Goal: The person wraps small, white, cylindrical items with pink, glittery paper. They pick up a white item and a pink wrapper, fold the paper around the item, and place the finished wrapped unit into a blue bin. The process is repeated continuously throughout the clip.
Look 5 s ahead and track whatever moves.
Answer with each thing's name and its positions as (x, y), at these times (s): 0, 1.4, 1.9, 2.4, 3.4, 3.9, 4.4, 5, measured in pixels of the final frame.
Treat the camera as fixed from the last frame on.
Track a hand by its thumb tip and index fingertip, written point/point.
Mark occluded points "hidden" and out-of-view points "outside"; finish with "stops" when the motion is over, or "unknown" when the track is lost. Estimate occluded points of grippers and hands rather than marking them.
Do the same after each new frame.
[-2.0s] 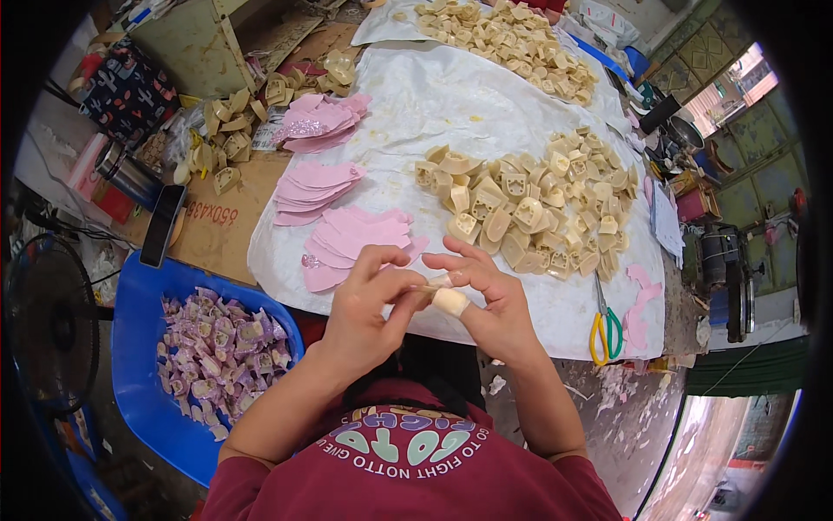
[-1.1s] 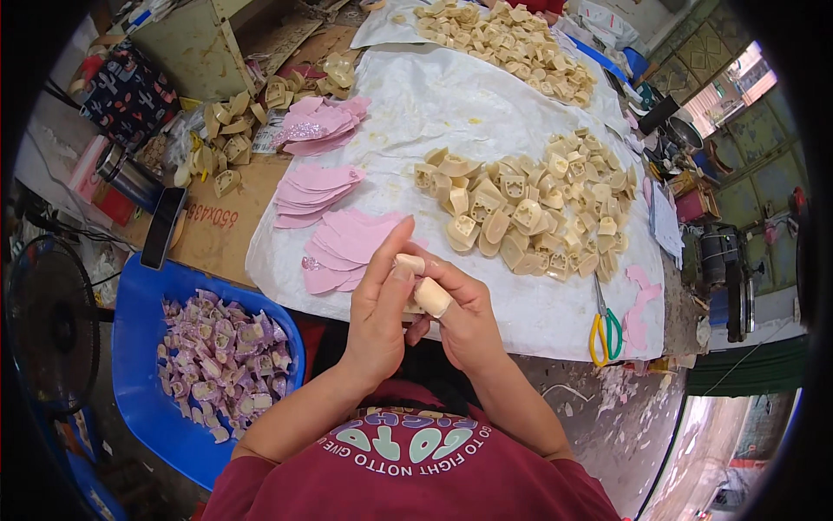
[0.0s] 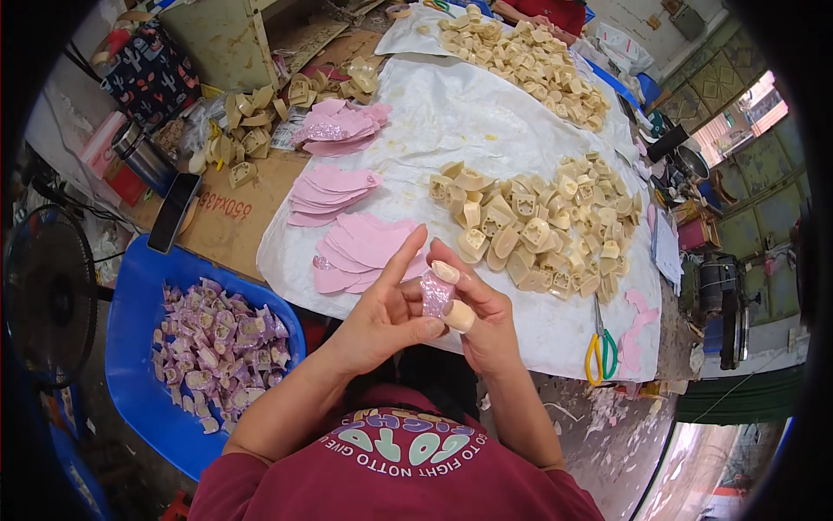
beige plastic piece with pink glitter wrap: (436, 294) (443, 285) (436, 283) (460, 314) (374, 340) (322, 339) (251, 327) (251, 327)
left hand: (443, 327)/(423, 232) (451, 303)/(426, 273) (439, 291)/(425, 257) (468, 303)/(485, 308) (370, 343)/(399, 356) (298, 334)/(318, 338) (340, 308)/(315, 254) (374, 248)/(388, 238)
right hand: (447, 305)/(440, 262) (468, 275)/(455, 258) (441, 290)/(439, 260) (479, 342)/(497, 307) (400, 377)/(391, 351) (330, 354)/(315, 334) (387, 263)/(390, 252) (445, 281)/(447, 254)

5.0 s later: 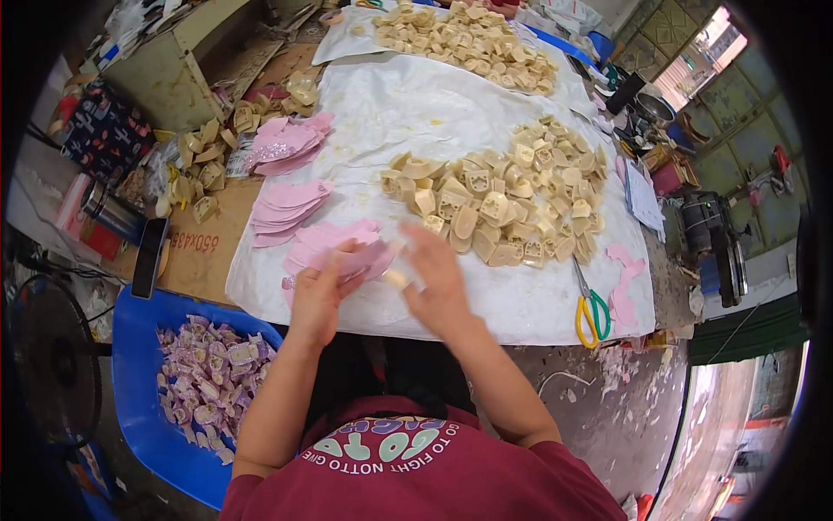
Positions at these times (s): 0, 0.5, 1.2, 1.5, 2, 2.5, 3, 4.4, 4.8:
beige plastic piece: hidden (440, 274) (374, 313) (366, 332) (371, 329) (377, 312) (375, 322) (378, 310) (338, 315)
pink glitter wrapper: (358, 260) (377, 261) (353, 284) (321, 306) (327, 306) (392, 290) (383, 297) (369, 334) (365, 297)
left hand: (336, 254)/(350, 242) (345, 256)/(365, 245) (318, 276)/(345, 262) (321, 305)/(350, 279) (318, 302)/(358, 280) (345, 307)/(360, 299) (348, 318)/(358, 314) (362, 303)/(362, 304) (336, 331)/(324, 318)
right hand: (411, 274)/(407, 247) (457, 287)/(445, 264) (377, 331)/(383, 300) (377, 337)/(378, 314) (376, 338)/(385, 315) (400, 326)/(396, 307) (402, 330)/(396, 314) (386, 322)/(392, 310) (378, 355)/(395, 261)

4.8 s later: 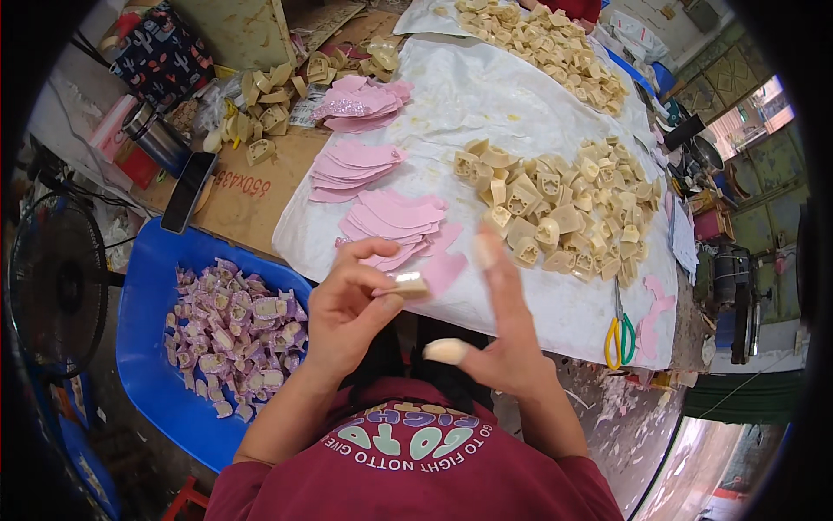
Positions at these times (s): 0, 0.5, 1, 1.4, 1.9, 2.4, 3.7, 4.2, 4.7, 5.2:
beige plastic piece: (406, 285) (438, 321) (453, 340) (441, 313) (444, 295) (450, 289) (421, 285) (419, 285) (429, 278) (435, 284)
pink glitter wrapper: (439, 272) (469, 310) (475, 309) (459, 299) (458, 299) (454, 288) (416, 305) (422, 281) (426, 259) (435, 282)
left hand: (398, 301)/(391, 286) (422, 340)/(426, 330) (439, 355)/(441, 353) (424, 330)/(434, 320) (432, 314)/(435, 305) (428, 294)/(433, 292) (397, 267)/(429, 240) (411, 248)/(418, 219) (415, 258)/(421, 219) (444, 314)/(421, 212)
right hand: (436, 334)/(482, 241) (492, 322)/(472, 305) (486, 307)/(467, 290) (477, 306)/(458, 288) (448, 316)/(448, 284) (446, 304)/(446, 285) (454, 284)/(450, 238) (424, 269)/(416, 239) (438, 291)/(430, 245) (451, 281)/(438, 246)

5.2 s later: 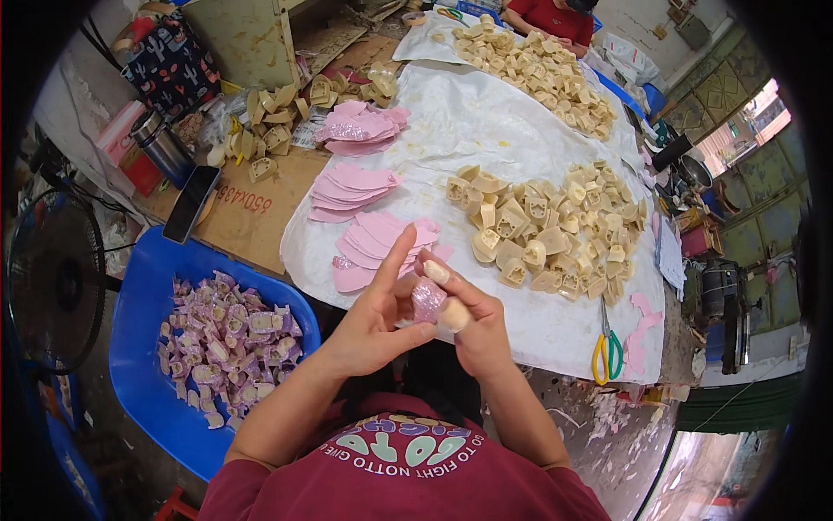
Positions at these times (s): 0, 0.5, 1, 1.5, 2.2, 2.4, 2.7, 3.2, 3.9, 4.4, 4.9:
beige plastic piece: (427, 301) (423, 325) (436, 301) (442, 291) (437, 293) (442, 305) (442, 305) (441, 310) (399, 325) hidden hidden
pink glitter wrapper: (427, 298) (418, 329) (435, 314) (441, 278) (437, 281) (445, 290) (442, 287) (441, 308) (392, 325) hidden hidden
left hand: (436, 329)/(416, 234) (401, 336)/(422, 294) (435, 319)/(424, 285) (450, 308)/(423, 277) (430, 303)/(434, 259) (431, 302)/(446, 263) (433, 299)/(443, 274) (440, 326)/(432, 307) (395, 345)/(392, 326) (315, 340)/(309, 324) (340, 290)/(348, 293)
right hand: (442, 298)/(430, 266) (446, 316)/(433, 306) (457, 286)/(443, 277) (463, 284)/(451, 266) (450, 299)/(428, 308) (459, 302)/(436, 318) (455, 299)/(436, 324) (467, 309)/(460, 290) (425, 318)/(424, 302) (360, 290)/(349, 270) (377, 308)/(365, 288)

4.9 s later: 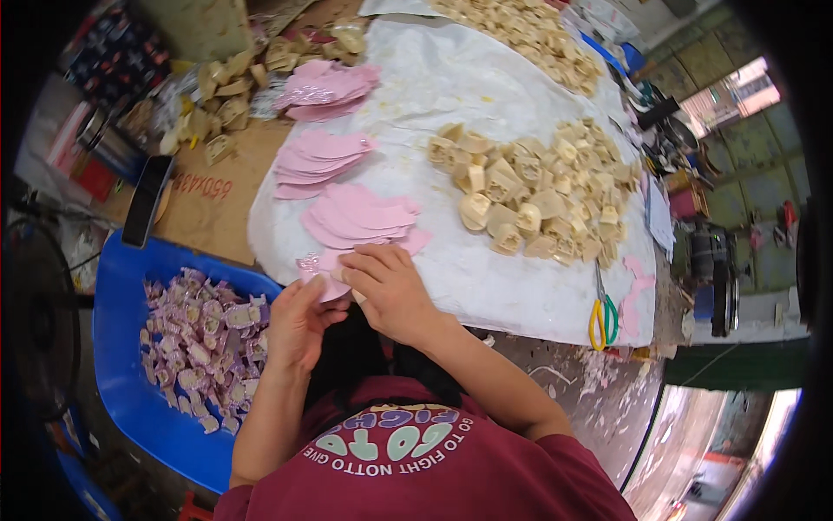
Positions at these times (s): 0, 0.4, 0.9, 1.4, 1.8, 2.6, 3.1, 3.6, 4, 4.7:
pink glitter wrapper: (321, 274) (340, 312) (340, 301) (415, 321) (431, 310) (423, 268) (412, 263) (384, 273) (376, 279) (407, 268)
beige plastic piece: hidden hidden hidden hidden hidden (507, 282) (423, 306) (422, 311) (430, 321) (434, 301)
left hand: (318, 276)/(328, 277) (341, 332)/(329, 329) (350, 340)/(356, 311) (420, 352)/(433, 304) (428, 285)/(439, 284) (398, 258)/(416, 251) (383, 251)/(406, 236) (389, 273)/(409, 248) (389, 276)/(420, 252) (408, 279)/(427, 261)
right hand: (361, 291)/(346, 270) (368, 284)/(351, 261) (394, 275)/(387, 255) (422, 348)/(429, 341) (486, 283)/(494, 260) (501, 286)/(513, 267) (426, 318)/(425, 289) (427, 319)/(447, 294) (430, 327)/(453, 303) (440, 310)/(457, 290)

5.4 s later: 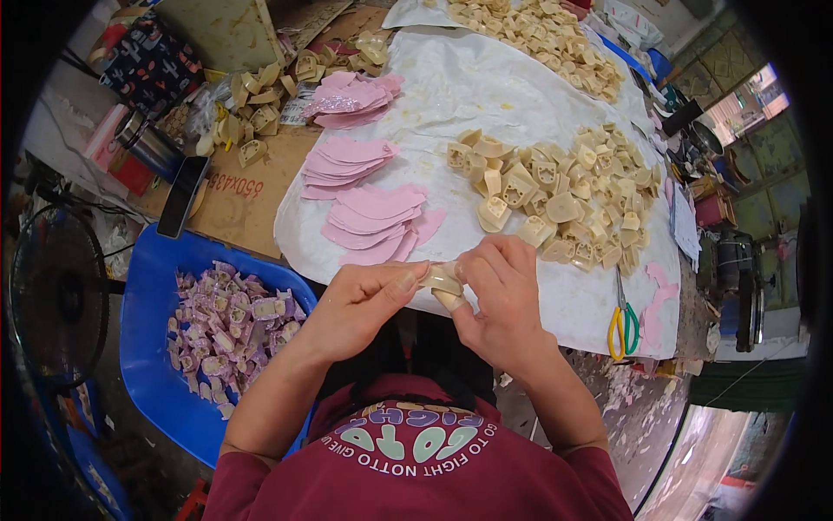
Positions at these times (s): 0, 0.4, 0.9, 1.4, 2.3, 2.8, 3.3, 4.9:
pink glitter wrapper: (431, 268) (411, 306) (426, 304) (430, 289) (448, 278) (425, 268) (445, 295) (392, 252)
beige plastic piece: (442, 280) (433, 295) (440, 279) (440, 285) (435, 292) (431, 275) (430, 294) (400, 290)
left hand: (414, 283)/(429, 271) (428, 286)/(435, 268) (418, 275)/(431, 264) (423, 297)/(422, 286) (417, 306)/(427, 296) (422, 291)/(426, 278) (432, 280)/(425, 271) (382, 254)/(391, 216)
right hand: (459, 293)/(464, 274) (447, 307)/(449, 288) (438, 292)/(444, 278) (439, 303)/(450, 274) (462, 299)/(444, 272) (444, 292)/(448, 271) (454, 290)/(447, 269) (404, 287)/(390, 251)

